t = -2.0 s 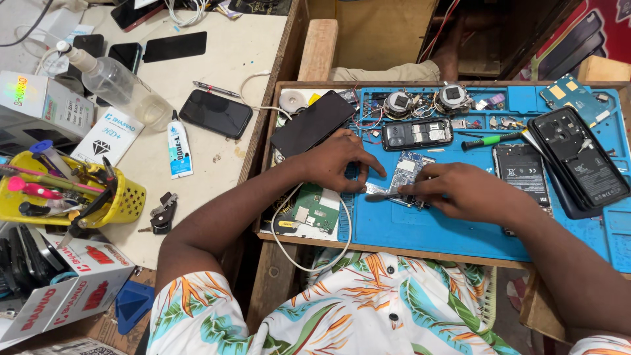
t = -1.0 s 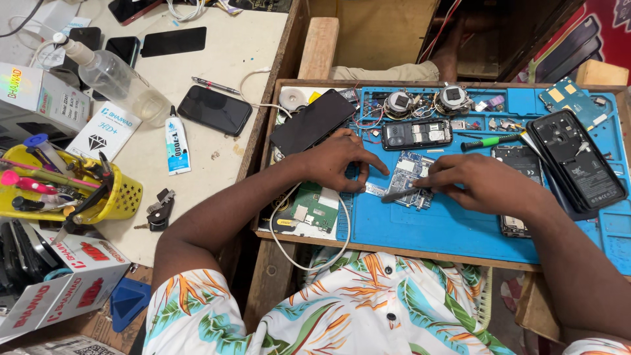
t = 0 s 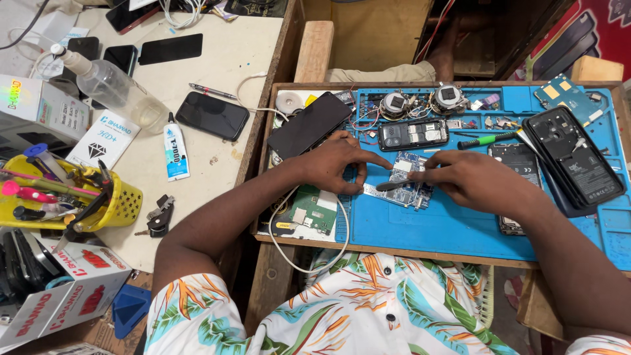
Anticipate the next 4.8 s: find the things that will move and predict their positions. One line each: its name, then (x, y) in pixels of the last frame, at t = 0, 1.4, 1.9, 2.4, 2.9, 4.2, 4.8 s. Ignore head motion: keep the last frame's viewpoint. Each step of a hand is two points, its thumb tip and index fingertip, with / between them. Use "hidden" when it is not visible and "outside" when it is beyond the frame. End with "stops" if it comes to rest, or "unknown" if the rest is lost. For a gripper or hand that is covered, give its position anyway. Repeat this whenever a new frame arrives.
grey and white toothbrush: (418, 180) (408, 187) (417, 178) (457, 192) (462, 169) (453, 179) (451, 165)
left hand: (354, 191)/(388, 170) (353, 193)/(388, 168) (353, 193)/(388, 167) (352, 192)/(382, 174) (362, 194)/(367, 190) (370, 203)/(371, 189) (366, 201)/(367, 189)
right hand: (441, 189)/(404, 175) (424, 192)/(395, 183) (439, 189)/(404, 175) (459, 203)/(433, 191) (465, 182)/(445, 169) (478, 185)/(442, 173) (471, 178)/(439, 161)

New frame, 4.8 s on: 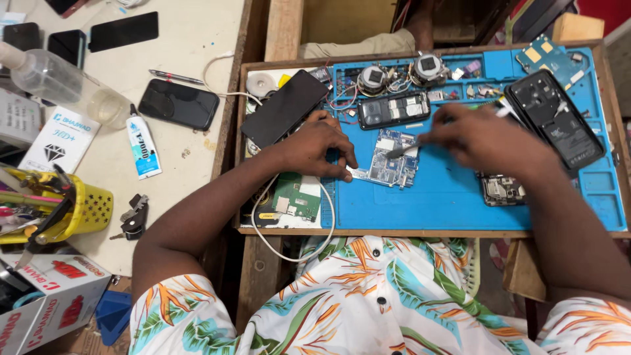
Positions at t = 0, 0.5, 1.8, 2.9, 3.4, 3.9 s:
grey and white toothbrush: (430, 142) (426, 144) (427, 157) (435, 159) (442, 146) (426, 161)
right hand: (450, 154)/(418, 139) (442, 152)/(415, 139) (443, 162)/(413, 158) (448, 165)/(415, 164) (455, 156)/(415, 148) (445, 166)/(415, 161)

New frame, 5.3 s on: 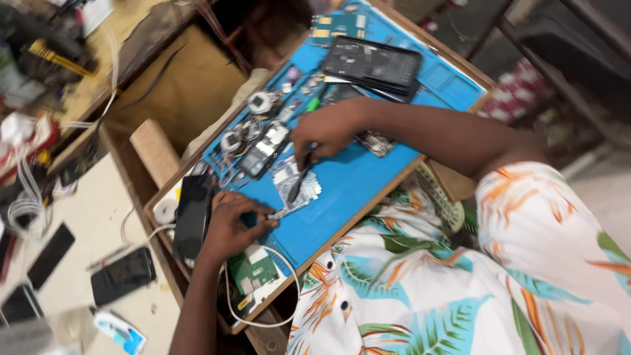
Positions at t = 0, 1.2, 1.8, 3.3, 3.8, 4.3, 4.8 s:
grey and white toothbrush: (304, 168) (237, 207) (324, 184) (417, 194) (424, 190) (420, 206) (418, 190)
left hand: (274, 228)/(269, 215) (244, 273)/(235, 264) (285, 244)/(275, 236) (339, 222)/(340, 207) (337, 217)/(338, 203) stops
right hand: (316, 164)/(300, 170) (241, 189)/(237, 213) (343, 178)/(321, 187) (421, 210)/(404, 192) (427, 212)/(404, 196) (423, 219)/(400, 208) (433, 198)/(407, 188)

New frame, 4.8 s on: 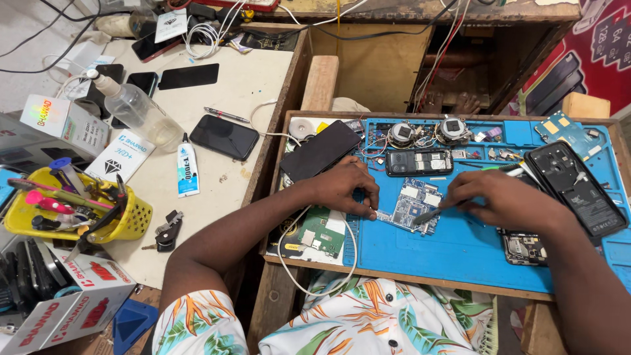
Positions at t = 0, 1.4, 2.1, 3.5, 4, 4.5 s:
grey and white toothbrush: (452, 204) (444, 197) (451, 197) (468, 181) (479, 159) (469, 154)
right hand: (467, 213)/(440, 202) (464, 201)/(436, 194) (473, 204)/(445, 194) (484, 194)/(457, 180) (476, 161)/(472, 151) (468, 159)/(470, 148)

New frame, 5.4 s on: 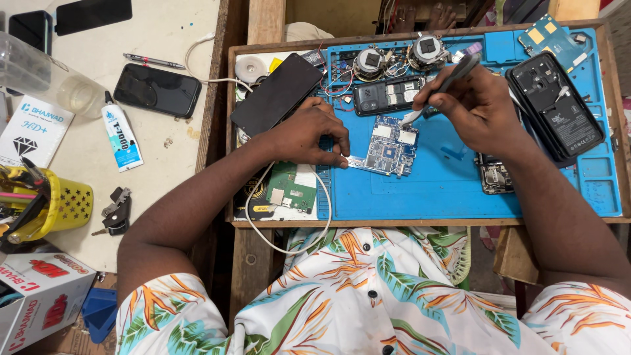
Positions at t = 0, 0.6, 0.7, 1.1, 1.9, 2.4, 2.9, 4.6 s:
grey and white toothbrush: (442, 87) (425, 134) (415, 139) (409, 149) (443, 134) (463, 135) stops
green and black screwdriver: (446, 106) (446, 106) (446, 106) (446, 106) (454, 104) (458, 103) (438, 96) (420, 99)
right hand: (434, 99)/(437, 88) (417, 146)/(396, 134) (418, 151)/(395, 144) (411, 163)/(386, 154) (437, 150)/(426, 142) (448, 121)/(441, 98) (450, 92)/(459, 60) (428, 96)/(435, 76)

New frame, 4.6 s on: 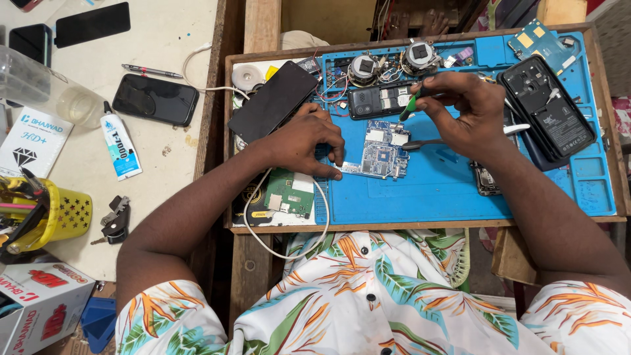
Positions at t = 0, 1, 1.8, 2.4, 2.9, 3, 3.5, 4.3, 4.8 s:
green and black screwdriver: (411, 105) (408, 107) (403, 108) (399, 109) (391, 113) (390, 117) (407, 104) (411, 104) (406, 103)
right hand: (422, 101)/(428, 83) (419, 104)/(425, 85) (403, 120)/(414, 87) (402, 118)/(411, 84) (398, 126)/(400, 91) (396, 129)/(398, 96) (405, 117)/(415, 85) (412, 112)/(424, 83) (406, 114)/(417, 82)

